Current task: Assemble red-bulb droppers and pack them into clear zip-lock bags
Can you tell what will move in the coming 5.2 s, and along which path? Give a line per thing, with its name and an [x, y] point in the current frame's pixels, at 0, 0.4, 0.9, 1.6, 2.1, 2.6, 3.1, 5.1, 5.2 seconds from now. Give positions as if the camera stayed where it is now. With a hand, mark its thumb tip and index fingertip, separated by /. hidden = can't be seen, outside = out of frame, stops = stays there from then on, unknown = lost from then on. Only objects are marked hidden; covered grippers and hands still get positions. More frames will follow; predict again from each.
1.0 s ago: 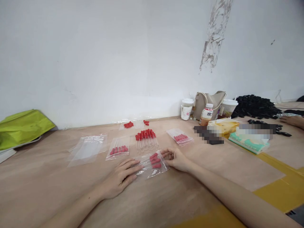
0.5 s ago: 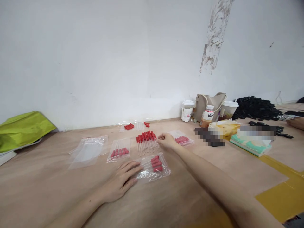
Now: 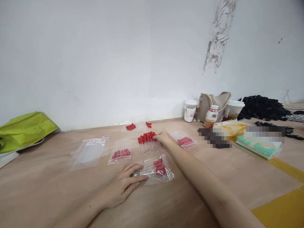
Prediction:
clear zip-lock bag: [156, 170] [155, 170] [156, 168] [156, 169] [155, 167] [154, 168] [154, 168] hidden [179, 140]
red-bulb dropper: [156, 141] [157, 137] [182, 148] [177, 156] [175, 162] [165, 169] [160, 170] hidden hidden
right hand: [155, 138]/[157, 138] [156, 132]/[158, 135] [182, 142]/[185, 136] [176, 153]/[181, 148] [175, 163]/[180, 158] [170, 165]/[171, 161] [165, 167]/[171, 166] unknown

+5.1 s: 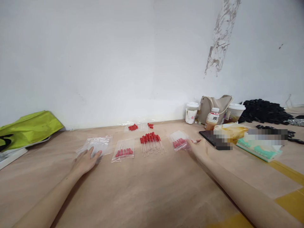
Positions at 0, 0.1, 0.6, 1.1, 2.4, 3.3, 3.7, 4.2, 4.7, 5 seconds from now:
clear zip-lock bag: [95, 147] [95, 147] [94, 147] hidden [157, 174] stops
red-bulb dropper: hidden hidden hidden [159, 144] [179, 152] [165, 171] [160, 176] stops
red-bulb dropper: hidden hidden hidden hidden hidden hidden hidden hidden [167, 142] [179, 152]

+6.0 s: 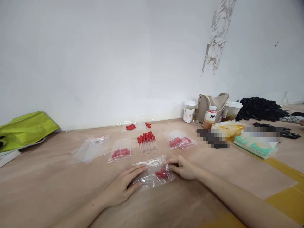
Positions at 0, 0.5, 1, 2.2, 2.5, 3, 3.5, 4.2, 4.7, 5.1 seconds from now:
red-bulb dropper: hidden hidden [154, 142] [166, 159] [163, 161] [158, 167] [153, 167] stops
red-bulb dropper: hidden hidden hidden hidden hidden hidden hidden [154, 141] [165, 146] [179, 152]
left hand: [141, 183]/[148, 168] [140, 184]/[149, 176] [140, 184]/[149, 176] [140, 184]/[148, 169] [140, 183]/[148, 168] [140, 183]/[148, 169] [140, 183]/[150, 176] [141, 184]/[149, 176] [141, 183]/[149, 175] [141, 183]/[150, 172]
right hand: [167, 168]/[162, 170] [159, 143]/[160, 140] [157, 145]/[157, 143] [172, 152]/[172, 149] [168, 160]/[170, 159] [164, 163]/[167, 162] [167, 157]/[168, 156] [153, 141]/[154, 142] unknown

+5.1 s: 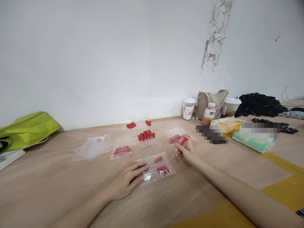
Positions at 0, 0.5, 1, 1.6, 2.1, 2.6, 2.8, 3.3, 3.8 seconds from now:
red-bulb dropper: [179, 148] [169, 154] [163, 159] [153, 162] stops
red-bulb dropper: hidden hidden hidden hidden [156, 139] [179, 146] [176, 148] [174, 154] [164, 161]
right hand: [176, 145]/[181, 136] [174, 147]/[174, 147] [166, 161]/[168, 158] [163, 141]/[162, 141] [152, 132]/[154, 130] [178, 141]/[182, 137] [174, 144]/[179, 140] [172, 150]/[176, 146] [167, 163]/[169, 158]

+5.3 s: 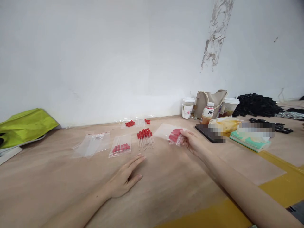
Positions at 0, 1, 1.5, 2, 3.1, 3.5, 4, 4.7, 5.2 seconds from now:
clear zip-lock bag: hidden [92, 144] [92, 144] [91, 142] [155, 167] [156, 167] stops
red-bulb dropper: hidden hidden hidden [152, 139] [178, 148] [174, 151] [163, 160] [156, 166] [156, 166]
left hand: [140, 175]/[146, 158] [130, 159]/[132, 150] [99, 151]/[92, 151] [93, 146]/[93, 150] [141, 176]/[148, 167] [138, 181]/[144, 165] [140, 180]/[146, 163] [141, 180]/[148, 167] [140, 180]/[149, 173]

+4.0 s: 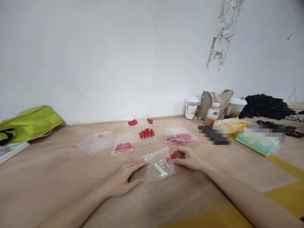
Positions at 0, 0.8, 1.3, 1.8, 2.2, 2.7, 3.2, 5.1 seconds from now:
red-bulb dropper: [165, 160] [158, 166] stops
red-bulb dropper: hidden hidden [153, 136] [158, 133] [180, 141] [178, 149] [165, 159] [155, 159]
left hand: [142, 180]/[148, 163] [142, 180]/[150, 166] [141, 180]/[150, 173] [141, 179]/[151, 173] [142, 179]/[149, 163] [142, 179]/[148, 163] [141, 179]/[148, 162] [142, 179]/[150, 166]
right hand: [172, 161]/[171, 157] [172, 147]/[171, 148] [153, 136]/[154, 136] [156, 133]/[157, 127] [178, 136]/[179, 129] [180, 141]/[181, 140] [172, 157]/[174, 153] unknown

